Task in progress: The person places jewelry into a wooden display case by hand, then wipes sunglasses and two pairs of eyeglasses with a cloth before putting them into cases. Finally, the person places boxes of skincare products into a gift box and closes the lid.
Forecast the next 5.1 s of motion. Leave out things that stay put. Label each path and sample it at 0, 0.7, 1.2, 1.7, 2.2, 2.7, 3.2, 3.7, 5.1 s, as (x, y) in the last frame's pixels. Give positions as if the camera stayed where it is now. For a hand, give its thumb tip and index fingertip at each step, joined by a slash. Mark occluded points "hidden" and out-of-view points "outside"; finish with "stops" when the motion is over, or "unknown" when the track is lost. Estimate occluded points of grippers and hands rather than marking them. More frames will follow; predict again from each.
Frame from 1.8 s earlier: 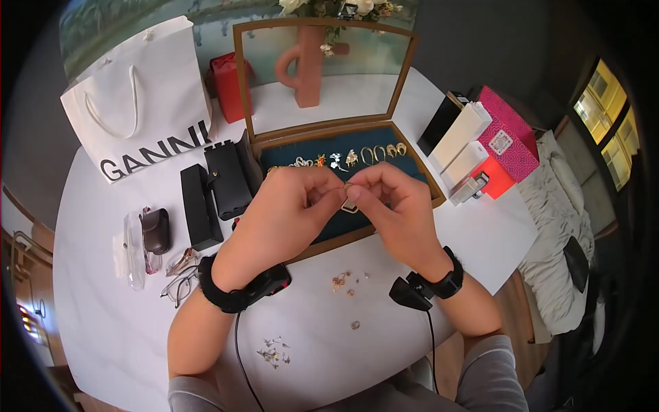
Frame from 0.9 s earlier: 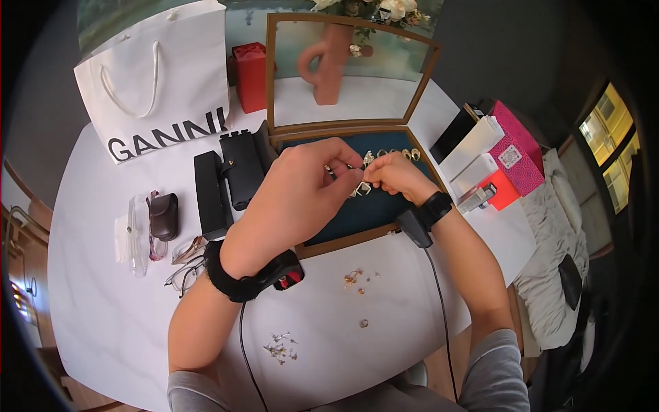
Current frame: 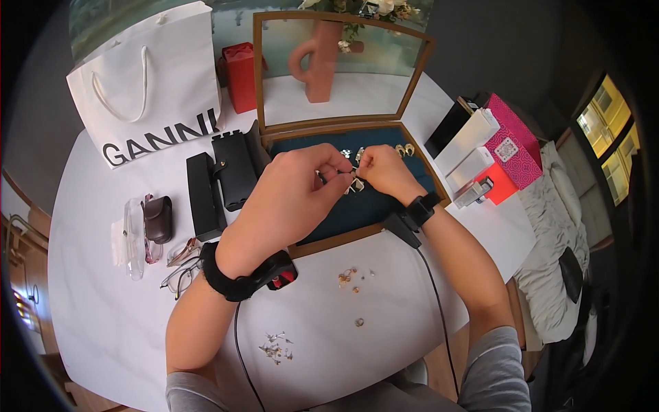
small pink drop earring: (348, 273) (346, 273) (352, 256) (373, 191) (379, 165) (370, 173) (372, 168) (372, 173) hidden
left hand: (347, 178)/(344, 174) (343, 177)/(339, 174) (347, 263)/(344, 252) (361, 189)/(363, 189) (371, 163)/(373, 162) (360, 169)/(365, 165) stops
right hand: (360, 169)/(366, 172) (360, 270)/(356, 266) (363, 263)/(364, 261) (381, 199)/(386, 190) (385, 165)/(385, 164) (378, 175)/(378, 176) (376, 171)/(380, 175) stops

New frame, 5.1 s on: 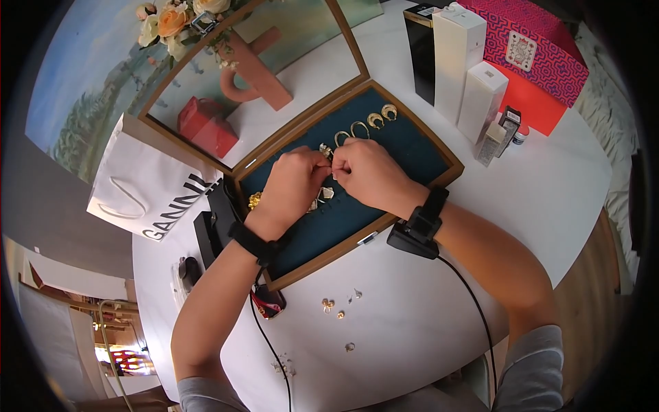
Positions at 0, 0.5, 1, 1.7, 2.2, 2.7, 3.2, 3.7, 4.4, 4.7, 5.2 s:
small pink drop earring: (325, 304) (325, 304) (325, 304) (324, 302) (314, 287) (304, 270) (292, 249) (334, 160) hidden hidden hidden
left hand: (326, 172)/(325, 166) (326, 172)/(326, 165) (318, 165)/(320, 156) (322, 311)/(320, 300) (313, 312)/(310, 308) (303, 312)/(301, 306) (285, 253)/(281, 244) (328, 155)/(323, 145) (340, 160)/(339, 151) (337, 161)/(336, 150) (334, 162)/(334, 153)
right hand: (338, 172)/(343, 170) (337, 171)/(345, 172) (342, 166)/(343, 169) (309, 234)/(306, 231) (312, 259)/(313, 252) (307, 267)/(309, 262) (297, 252)/(299, 246) (338, 163)/(342, 159) (346, 169)/(349, 167) (351, 169)/(354, 167) (346, 171)/(353, 169)

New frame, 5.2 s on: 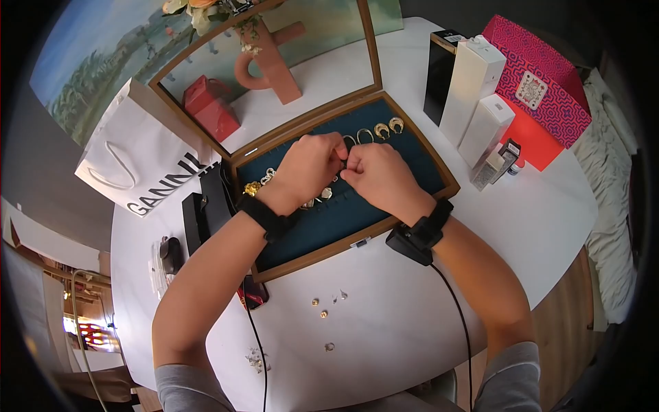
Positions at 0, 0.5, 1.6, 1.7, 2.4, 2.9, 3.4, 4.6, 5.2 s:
gold pearl stud earring: (315, 301) (315, 301) (315, 301) (315, 301) (315, 301) (315, 301) (315, 301) (315, 301) (294, 281)
small hoop earring: (329, 346) (329, 346) (329, 346) (329, 346) (329, 346) (329, 346) (329, 346) (259, 326) (298, 326)
left hand: (337, 164)/(339, 155) (336, 167)/(337, 162) (336, 165)/(335, 164) (334, 165)/(335, 164) (338, 165)/(334, 164) (333, 161)/(331, 162) (290, 316)/(292, 309) (248, 316)/(254, 320) (308, 331)/(303, 323)
right hand: (348, 174)/(355, 174) (352, 167)/(355, 165) (344, 170)/(349, 167) (343, 170)/(349, 168) (351, 171)/(351, 172) (350, 165)/(353, 165) (319, 209)/(318, 209) (316, 297)/(313, 294) (296, 277)/(301, 277)

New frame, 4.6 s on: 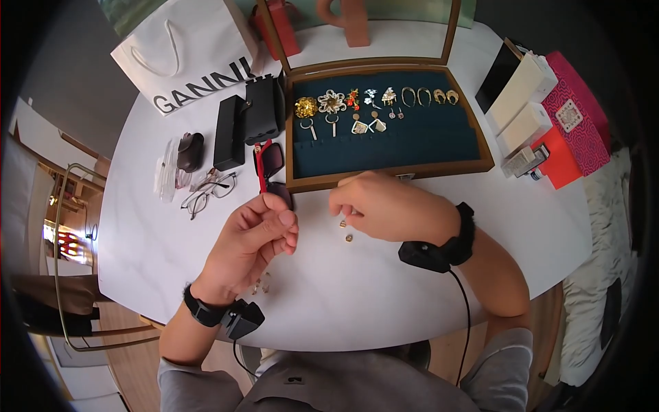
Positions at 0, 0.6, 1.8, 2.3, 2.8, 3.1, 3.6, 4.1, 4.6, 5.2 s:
gold pearl stud earring: (343, 224) (341, 190) (434, 112) (410, 107) stops
gold pearl stud earring: (349, 238) (349, 238) (349, 238) (349, 238) (349, 238) (349, 238) (348, 240) (356, 224) (436, 106) (416, 103)
small hoop earring: (291, 227) (319, 246) (318, 249) (318, 249) (318, 249) (318, 249) hidden hidden hidden hidden
left hand: (285, 211)/(289, 218) (329, 254)/(327, 244) (276, 190)/(282, 175) (289, 220)/(295, 191) (294, 225)/(302, 196) (293, 228)/(301, 201) (308, 263)/(316, 242) (314, 263)/(312, 259) (319, 264)/(318, 259) (316, 246)/(320, 242)
right hand: (351, 216)/(347, 214) (345, 185)/(349, 187) (438, 112)/(433, 108) (417, 108)/(414, 106) (414, 112)/(411, 108) (413, 111)/(411, 103) (352, 243)/(347, 234) (360, 235)/(355, 227) (442, 106)/(433, 98) (418, 107)/(418, 101)

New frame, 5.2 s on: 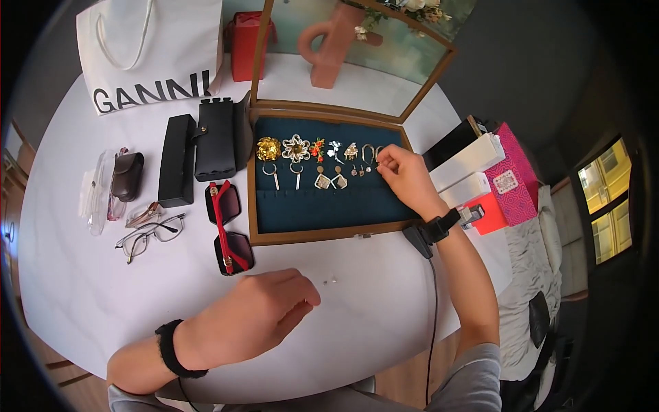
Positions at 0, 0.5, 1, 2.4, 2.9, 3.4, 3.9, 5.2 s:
small hoop earring: hidden (300, 261) (308, 268) (382, 169) stops
tiny silver stud earring: (335, 280) (335, 280) (335, 280) (335, 280) (335, 281) (400, 185) (388, 167) (395, 169)
left hand: (305, 310)/(312, 308) (296, 272)/(304, 255) (294, 271)/(300, 243) (303, 298)/(320, 282) (294, 307)/(302, 288) (315, 298)/(332, 287) (317, 298)/(329, 292) (370, 210)/(375, 213)
right hand: (380, 167)/(382, 162) (378, 169)/(378, 164) (311, 282)/(304, 263) (387, 166)/(384, 162) (342, 285)/(339, 277) (406, 189)/(402, 184) (393, 171)/(392, 167) (393, 217)/(390, 205)

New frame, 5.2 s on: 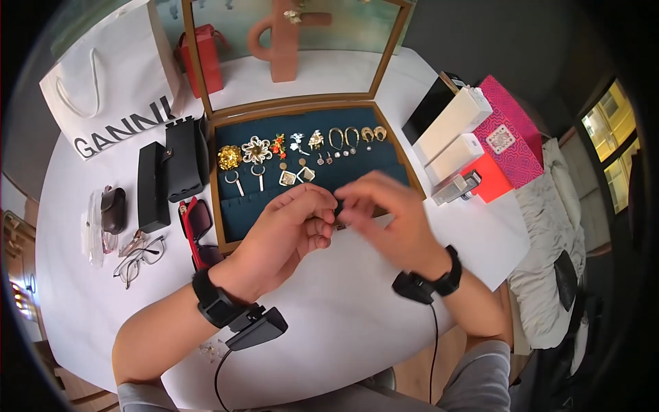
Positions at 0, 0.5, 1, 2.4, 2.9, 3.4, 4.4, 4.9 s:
small hoop earring: (352, 151) (352, 151) (352, 151) (352, 151) (352, 150) (370, 130) (386, 143) hidden
tiny silver stud earring: hidden (336, 227) (377, 142) (375, 137) (375, 142) (374, 148) stops
left hand: (323, 202)/(329, 204) (325, 219)/(333, 227) (326, 354)/(344, 335) (304, 409)/(323, 381) outside/(316, 388) unknown
right hand: (353, 205)/(345, 192) (345, 223)/(341, 216) (380, 142)/(381, 140) (380, 136)/(378, 137) (355, 153)/(353, 146) (371, 131)/(370, 129) (393, 142)/(388, 138) (315, 254)/(304, 249)

